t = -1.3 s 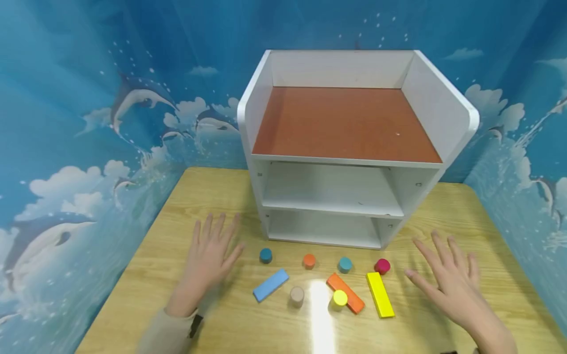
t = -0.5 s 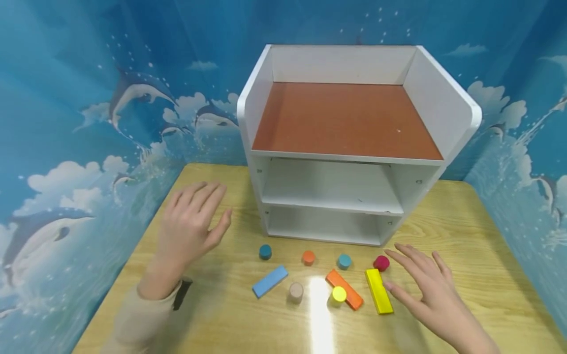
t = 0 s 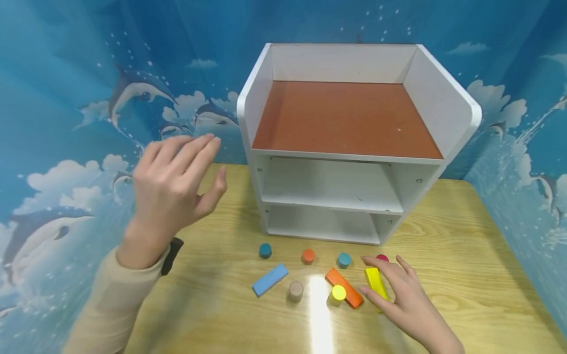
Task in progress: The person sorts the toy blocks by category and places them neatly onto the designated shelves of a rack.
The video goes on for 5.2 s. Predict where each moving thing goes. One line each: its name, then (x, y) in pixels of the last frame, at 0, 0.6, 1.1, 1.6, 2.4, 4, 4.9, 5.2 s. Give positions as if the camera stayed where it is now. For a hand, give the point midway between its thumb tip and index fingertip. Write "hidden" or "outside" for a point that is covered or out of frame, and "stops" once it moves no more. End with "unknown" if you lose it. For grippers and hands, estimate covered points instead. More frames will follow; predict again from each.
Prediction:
yellow cylinder block: (338, 295) (338, 295) (338, 295) (339, 296) (341, 286) (325, 169) (300, 109) (301, 107)
left hand: (220, 151) (223, 76) (251, 78) (249, 82) unknown
right hand: (361, 275) (344, 289) (338, 300) (337, 300) (337, 288) (325, 165) (298, 101) (301, 99)

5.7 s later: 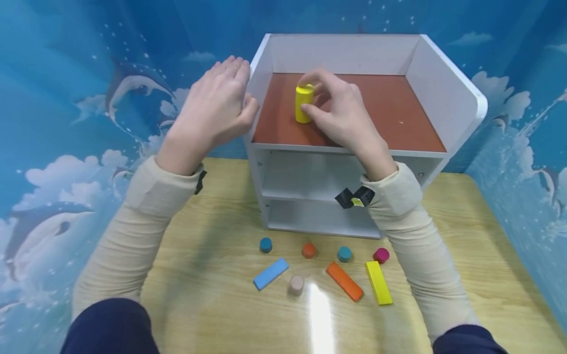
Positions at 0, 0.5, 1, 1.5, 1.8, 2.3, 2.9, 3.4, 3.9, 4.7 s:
right hand: (302, 96) (303, 86) (317, 82) (317, 129) (311, 169) (305, 215) (297, 252) (294, 275) (292, 289) (293, 287)

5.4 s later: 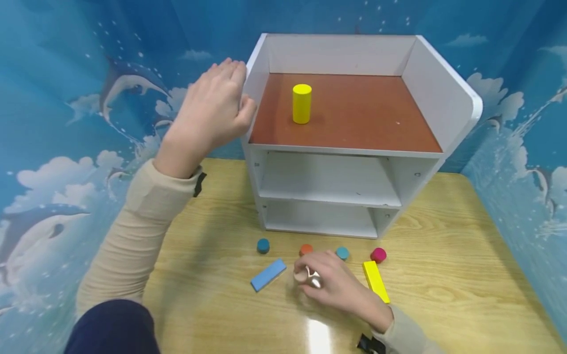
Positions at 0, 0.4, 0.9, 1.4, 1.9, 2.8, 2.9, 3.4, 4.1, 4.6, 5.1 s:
natural wood cylinder block: (300, 277) (306, 265) (322, 239) (346, 190) (364, 135) (370, 107) stops
right hand: (296, 280) (301, 270) (316, 241) (342, 194) (364, 131) (371, 96) (372, 95) (371, 98) (373, 100) (377, 133) (376, 181)

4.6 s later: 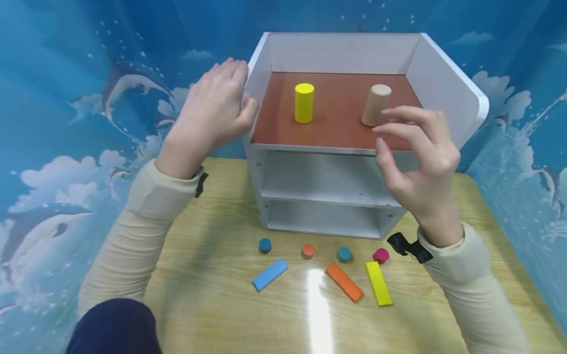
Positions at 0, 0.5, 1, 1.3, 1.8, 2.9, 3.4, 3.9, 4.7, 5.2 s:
flat yellow rectangular block: (379, 283) (379, 283) (379, 283) (379, 283) (379, 283) (376, 282) (374, 282) (371, 275) (362, 239) (337, 200)
right hand: (380, 133) (380, 182) (372, 215) (369, 231) (372, 251) (374, 293) (371, 290) (369, 283) (363, 251) (337, 212)

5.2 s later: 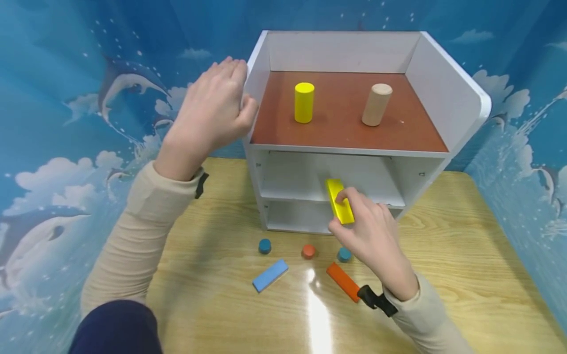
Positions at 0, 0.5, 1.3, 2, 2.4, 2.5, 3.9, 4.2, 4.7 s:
flat yellow rectangular block: (339, 201) (310, 175) (294, 170) stops
right hand: (338, 212) (308, 184) (291, 177) (288, 173) (286, 170) (285, 170) (268, 240) (268, 258) (274, 274)

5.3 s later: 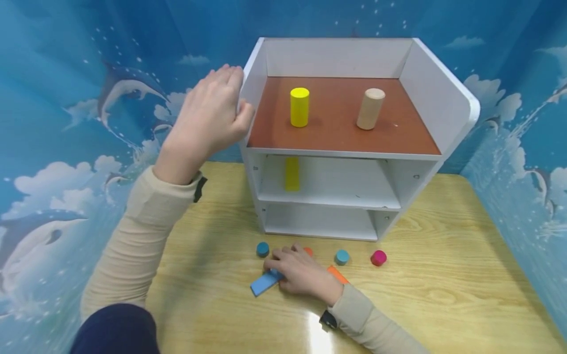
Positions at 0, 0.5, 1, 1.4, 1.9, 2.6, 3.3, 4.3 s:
flat blue rectangular block: (268, 280) (270, 285) (269, 282) (270, 277) (278, 252) (304, 201) (328, 173) (326, 175)
right hand: (272, 279) (276, 289) (277, 290) (277, 286) (281, 262) (305, 211) (324, 181) (322, 180)

